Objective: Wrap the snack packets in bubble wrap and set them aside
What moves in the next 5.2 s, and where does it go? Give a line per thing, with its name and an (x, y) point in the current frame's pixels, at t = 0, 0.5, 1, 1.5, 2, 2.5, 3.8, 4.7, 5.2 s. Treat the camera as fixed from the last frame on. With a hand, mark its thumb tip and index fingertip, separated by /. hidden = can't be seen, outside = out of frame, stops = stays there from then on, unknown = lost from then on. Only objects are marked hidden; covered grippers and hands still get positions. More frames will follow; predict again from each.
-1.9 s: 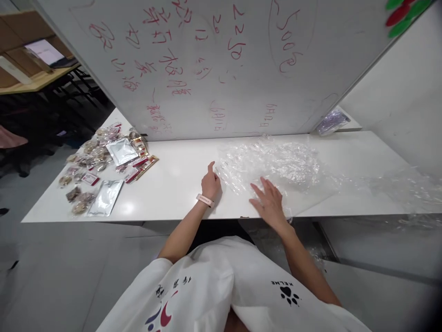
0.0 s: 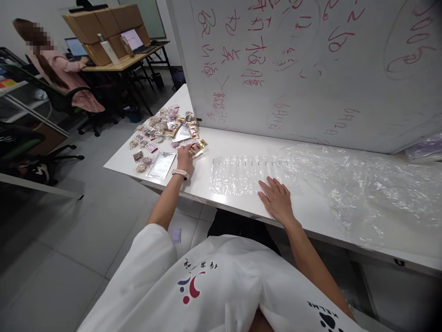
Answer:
bunch of long gold snack packets: (196, 149) (200, 147) (202, 144) (201, 118) (228, 151) (227, 138) (255, 187) (253, 186) (252, 185)
clear plastic wrap sheet: hidden hidden hidden (341, 168) (352, 121) (211, 199) (237, 182) (239, 177) (249, 174)
left hand: (187, 154)/(192, 145) (197, 154)/(197, 144) (200, 152)/(199, 144) (211, 118)/(208, 119) (241, 155)/(246, 148) (236, 146)/(233, 144) (261, 199)/(262, 179) (213, 170)/(209, 177) (249, 190)/(242, 173)
right hand: (261, 193)/(260, 183) (260, 192)/(260, 182) (266, 190)/(264, 180) (378, 129)/(369, 133) (345, 129)/(333, 132) (226, 213)/(217, 203) (284, 203)/(283, 193) (272, 175)/(273, 185) (273, 189)/(270, 179)

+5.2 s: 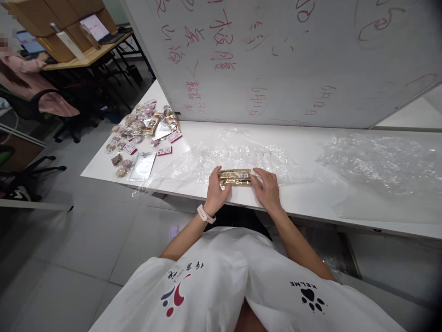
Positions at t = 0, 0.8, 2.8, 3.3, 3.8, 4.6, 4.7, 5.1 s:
bunch of long gold snack packets: (235, 177) (236, 162) (231, 152) (232, 151) (229, 155) (231, 143) (230, 142) (228, 142)
clear plastic wrap sheet: (231, 166) (233, 159) (241, 133) (239, 141) (229, 145) (231, 141) (229, 141) (228, 142)
left hand: (231, 183)/(223, 166) (225, 160)/(221, 155) (247, 143)/(247, 138) (249, 150)/(250, 152) (238, 160)/(242, 158) (223, 137)/(221, 142) (221, 134)/(217, 132) (226, 134)/(219, 129)
right hand: (255, 178)/(252, 169) (249, 156)/(251, 152) (244, 156)/(237, 154) (247, 141)/(241, 139) (237, 148)/(230, 148) (237, 137)/(240, 142) stops

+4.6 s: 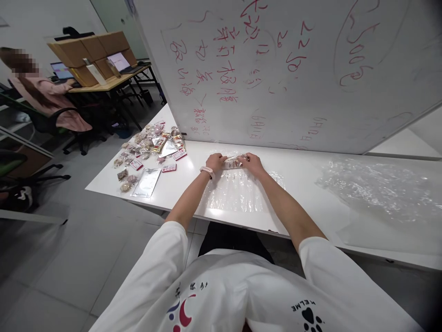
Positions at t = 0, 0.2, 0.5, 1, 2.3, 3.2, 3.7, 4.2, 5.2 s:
bunch of long gold snack packets: (233, 162) (232, 162) (230, 161) (233, 162) (392, 149) stops
clear plastic wrap sheet: (233, 160) (232, 161) (230, 161) (233, 162) (392, 149) stops
red and white snack packet: (169, 168) (169, 168) (169, 168) (169, 168) (169, 168) (169, 168) (176, 164) (177, 156) (247, 196)
left hand: (226, 157)/(224, 162) (223, 154)/(220, 152) (229, 154)/(222, 149) (231, 166)/(233, 164) (228, 194)/(229, 178) (162, 184)/(147, 179) (177, 168)/(176, 163) (182, 158)/(178, 151) (247, 200)/(247, 193)
right hand: (239, 158)/(242, 162) (237, 157)/(242, 160) (238, 157)/(243, 160) (236, 159)/(232, 153) (420, 121)/(433, 120) unknown

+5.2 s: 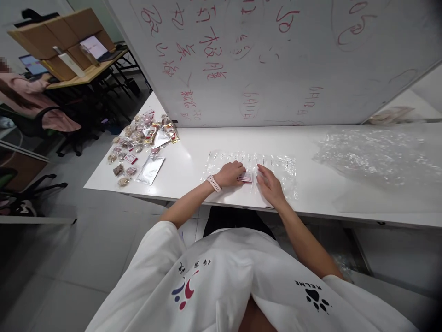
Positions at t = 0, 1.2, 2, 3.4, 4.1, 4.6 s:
clear ribbed air-cushion sheet: (250, 174) (234, 176) (242, 174) (255, 175) (262, 166) (265, 169)
red and white snack packet: (244, 178) (243, 181) (242, 176) (250, 180) (259, 168) (261, 172)
right hand: (259, 177)/(256, 165) (251, 179)/(241, 179) (244, 181)/(242, 176) (253, 200)/(251, 171) (266, 164)/(269, 166) (261, 171)/(267, 170)

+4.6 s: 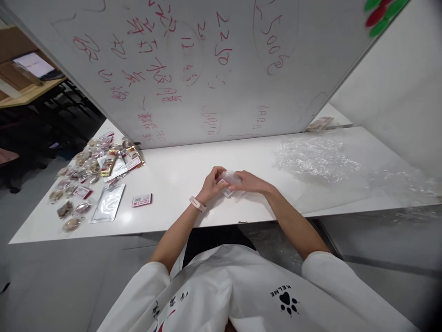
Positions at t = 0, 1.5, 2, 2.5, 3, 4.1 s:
crumpled heap of clear plastic wrap: (318, 160) (318, 160) (324, 153) (278, 164) stops
clear plastic wrap sheet: hidden hidden (311, 138) (201, 214) (211, 214) (206, 200)
left hand: (231, 182)/(226, 172) (208, 200)/(211, 195) (209, 201)/(211, 199) (192, 200)/(193, 191) (236, 235)/(242, 207) (176, 195)/(170, 182)

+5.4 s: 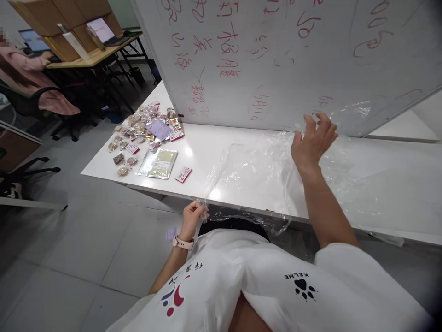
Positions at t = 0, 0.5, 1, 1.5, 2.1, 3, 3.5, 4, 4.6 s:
red and white snack packet: (184, 174) (185, 174) (161, 140) (177, 135) (245, 187) (248, 185) (245, 180) (249, 182) (249, 184)
red and white snack packet: (177, 136) (177, 136) (177, 136) (180, 134) (247, 183) (245, 178) (245, 178) (249, 180) (249, 181)
clear plastic wrap sheet: (249, 180) (245, 182) (245, 182) (245, 182) (245, 182) (251, 170) (250, 169) (254, 172) (259, 175)
left hand: (207, 205)/(200, 213) (189, 175)/(181, 170) (168, 138)/(163, 137) (182, 138)/(177, 136) (243, 190)/(243, 179) (226, 164)/(233, 163) (240, 181)/(238, 173) (244, 187)/(244, 178) (245, 178)/(243, 177)
right hand: (294, 129)/(299, 118) (241, 176)/(238, 166) (241, 176)/(238, 166) (241, 176)/(237, 165) (260, 165)/(255, 158) (276, 176)/(265, 169) (256, 182)/(250, 179) (257, 185)/(251, 176) (251, 190)/(250, 181)

